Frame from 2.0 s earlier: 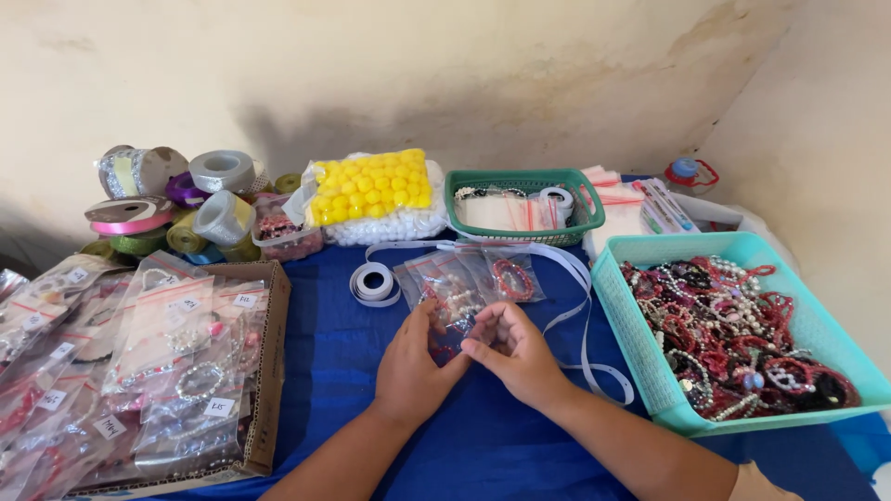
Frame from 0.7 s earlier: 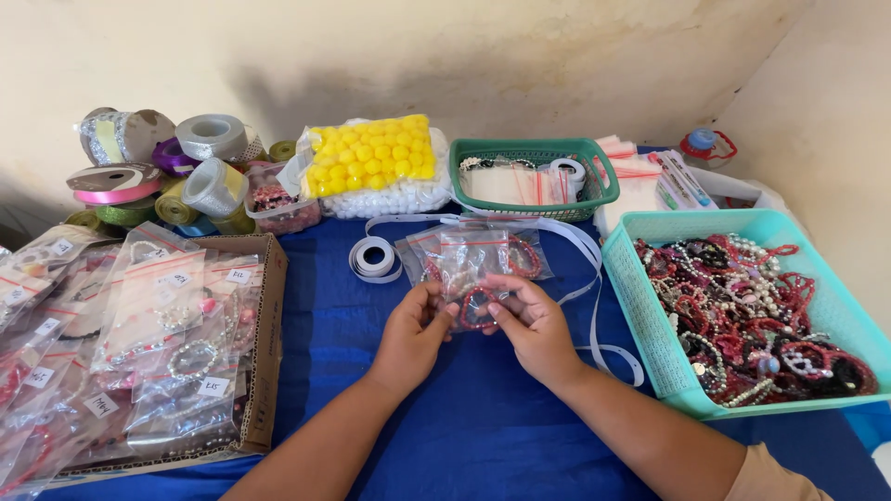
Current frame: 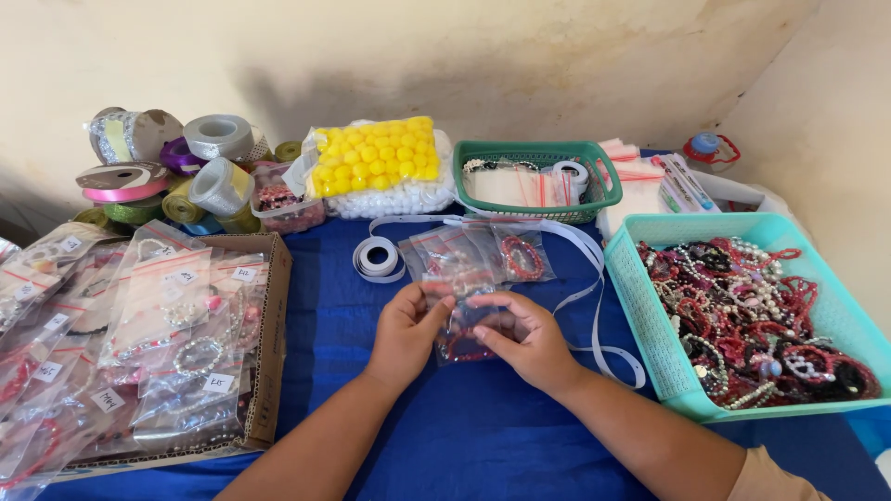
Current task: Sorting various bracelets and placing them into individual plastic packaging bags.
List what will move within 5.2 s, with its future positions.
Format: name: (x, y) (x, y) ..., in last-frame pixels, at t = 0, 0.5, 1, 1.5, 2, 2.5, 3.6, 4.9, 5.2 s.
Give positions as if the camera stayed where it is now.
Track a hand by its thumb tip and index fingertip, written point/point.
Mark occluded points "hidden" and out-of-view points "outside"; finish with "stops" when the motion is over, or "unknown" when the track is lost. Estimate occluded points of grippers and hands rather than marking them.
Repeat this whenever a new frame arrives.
red beaded bracelet: (471, 344) (476, 383) (476, 383) (476, 387) (481, 378) (482, 379) (481, 362) (529, 273) (543, 281)
clear zip bag: (469, 326) (477, 360) (474, 358) (476, 364) (480, 356) (483, 360) (478, 332) (528, 264) (538, 271)
left hand: (450, 302)/(451, 294) (465, 321)/(469, 319) (460, 316)/(464, 315) (467, 321)/(471, 325) (460, 316)/(465, 317) (470, 323)/(472, 324) (446, 302)/(454, 297) (450, 323)/(442, 276) (453, 329)/(453, 285)
right hand: (481, 333)/(472, 304) (490, 316)/(506, 293) (491, 315)/(504, 282) (485, 326)/(495, 285) (489, 321)/(501, 283) (486, 325)/(500, 283) (515, 294)/(535, 278) (555, 263)/(538, 245) (545, 262)/(542, 256)

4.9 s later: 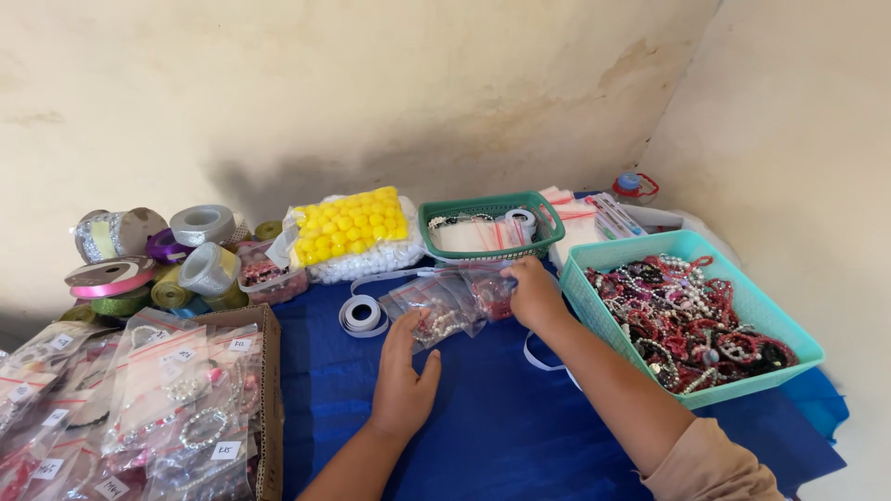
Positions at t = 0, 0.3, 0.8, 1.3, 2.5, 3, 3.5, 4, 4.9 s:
clear zip bag: hidden hidden hidden (494, 243) (436, 310) (434, 341) (447, 352) (447, 353) (453, 360)
left hand: (435, 354)/(422, 312) (438, 359)/(433, 319) (437, 364)/(433, 325) (436, 365)/(433, 327) (434, 345)/(382, 300) (423, 343)/(395, 310) (454, 360)/(441, 352) (445, 355)/(439, 347) (443, 354)/(439, 348)
right hand: (521, 289)/(504, 276) (512, 289)/(509, 285) (502, 233)/(503, 230) (497, 235)/(496, 225) (442, 308)/(438, 302) (469, 331)/(459, 329) (457, 353)/(460, 353) (453, 359)/(457, 360) (455, 351)/(458, 355)

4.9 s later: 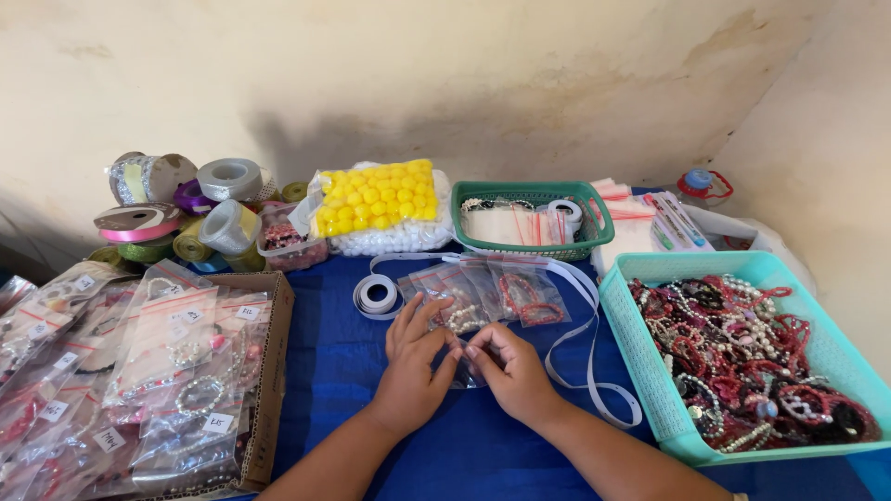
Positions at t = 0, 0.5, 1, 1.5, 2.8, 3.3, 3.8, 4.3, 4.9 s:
clear zip bag: (466, 362) (462, 367) (451, 375) (448, 380) (463, 379) stops
pink and silver beaded bracelet: hidden hidden hidden hidden hidden (693, 299) (699, 288) (724, 273) (687, 270)
left hand: (456, 354)/(453, 347) (457, 350)/(452, 344) (452, 344)/(452, 344) (454, 348)/(449, 354) (444, 353)/(440, 347) (443, 354)/(439, 347) (440, 354)/(437, 347) (436, 352)/(433, 345) (447, 358)/(442, 346)
right hand: (470, 351)/(473, 356) (481, 341)/(484, 339) (473, 358)/(464, 363) (459, 370)/(463, 360) (641, 300)/(646, 289) (694, 326)/(696, 315) (704, 286)/(704, 289) (762, 231)/(737, 242) (722, 235)/(697, 228)

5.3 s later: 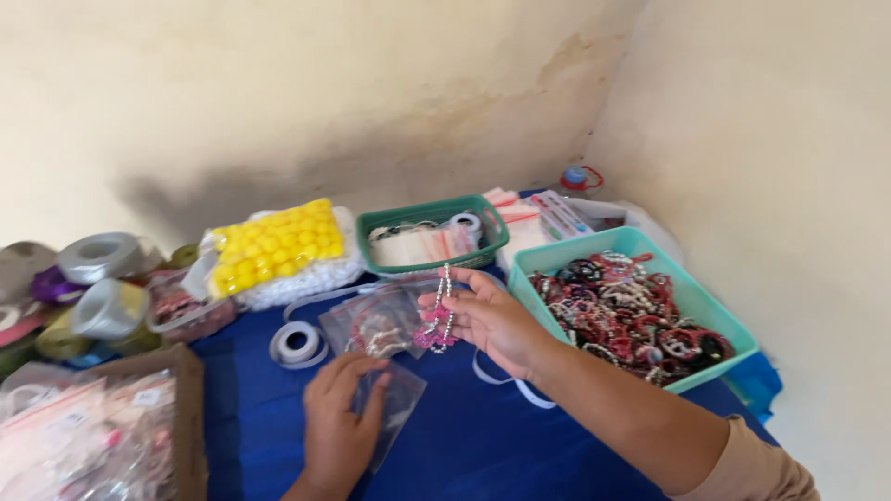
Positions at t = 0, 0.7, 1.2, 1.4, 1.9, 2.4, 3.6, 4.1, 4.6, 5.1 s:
clear zip bag: (390, 411) (373, 418) (373, 418) (373, 418) (381, 406) (375, 407) (372, 398) (377, 404) stops
pink and silver beaded bracelet: (439, 315) (371, 359) (384, 354) (391, 360) (398, 338) (396, 342) (392, 356) (396, 357) (390, 365) (390, 374)
left hand: (384, 378)/(377, 361) (361, 370)/(368, 356) (399, 388)/(379, 356) (407, 396)/(382, 352) (403, 403)/(362, 357) (374, 378)/(365, 359) stops
right hand: (450, 300)/(440, 279) (392, 377)/(385, 340) (395, 368)/(385, 343) (397, 362)/(388, 350) (416, 331)/(412, 319) (412, 338)/(411, 318) (402, 374)/(391, 335) (401, 362)/(397, 346) (401, 365)/(399, 357) (403, 368)/(402, 366)

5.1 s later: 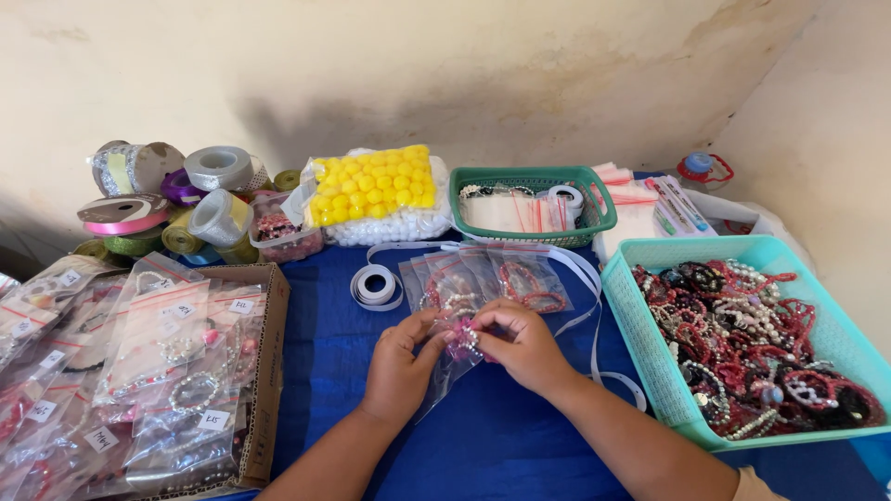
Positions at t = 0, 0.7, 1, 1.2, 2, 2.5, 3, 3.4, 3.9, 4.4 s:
clear zip bag: (452, 369) (461, 378) (462, 378) (464, 382) (455, 378) (451, 376) (472, 356) (469, 355) (465, 363) (468, 376)
pink and silver beaded bracelet: (464, 338) (465, 337) (467, 336) (468, 343) (465, 346) (449, 376) (472, 367) (470, 368) (467, 379) (468, 389)
left hand: (449, 336)/(446, 316) (459, 340)/(458, 317) (460, 344)/(453, 319) (463, 348)/(461, 311) (452, 335)/(453, 329) (451, 340)/(450, 330) (472, 361)/(471, 325) (458, 338)/(462, 326) (445, 329)/(450, 330) (456, 337)/(460, 338)
right hand: (477, 335)/(476, 333) (484, 332)/(469, 317) (481, 329)/(485, 296) (481, 331)/(485, 306) (479, 327)/(474, 311) (474, 345)/(465, 337) (488, 315)/(488, 310) (485, 320)/(492, 297) (476, 330)/(485, 298) (471, 340)/(479, 303)

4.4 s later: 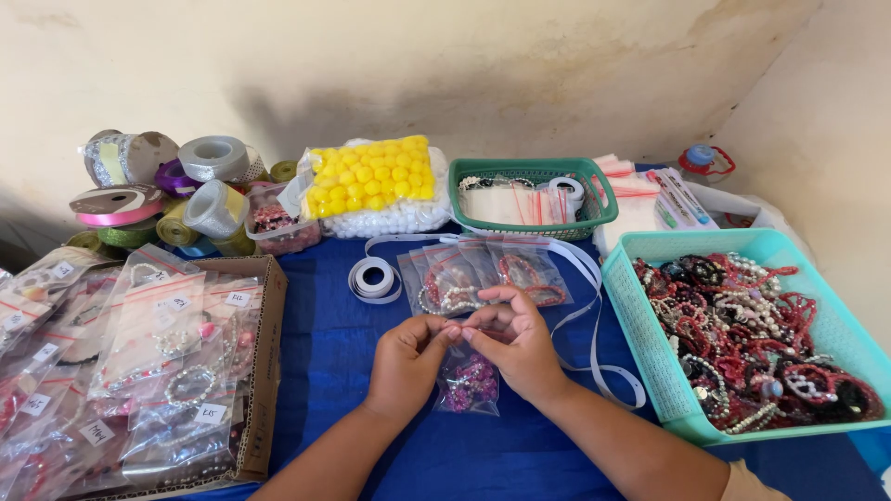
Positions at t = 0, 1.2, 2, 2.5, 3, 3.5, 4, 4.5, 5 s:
clear zip bag: (468, 370) (446, 331) (534, 275) (530, 276) (532, 275) (547, 291) stops
pink and silver beaded bracelet: (468, 384) (441, 347) (535, 286) (531, 286) (539, 293) (547, 300) stops
left hand: (455, 331)/(459, 332) (402, 303)/(419, 303) (403, 311)/(410, 297) (410, 311)/(415, 300) (408, 310)/(416, 299) (405, 309)/(412, 298) (402, 307)/(411, 296) (404, 312)/(412, 302) (404, 313)/(414, 304)
right hand: (470, 334)/(479, 297) (462, 339)/(469, 324) (554, 280)/(541, 261) (536, 299)/(534, 274) (516, 307)/(510, 282) (459, 301)/(463, 282) (453, 239)/(458, 236) (503, 220)/(504, 197) (507, 214)/(506, 203)

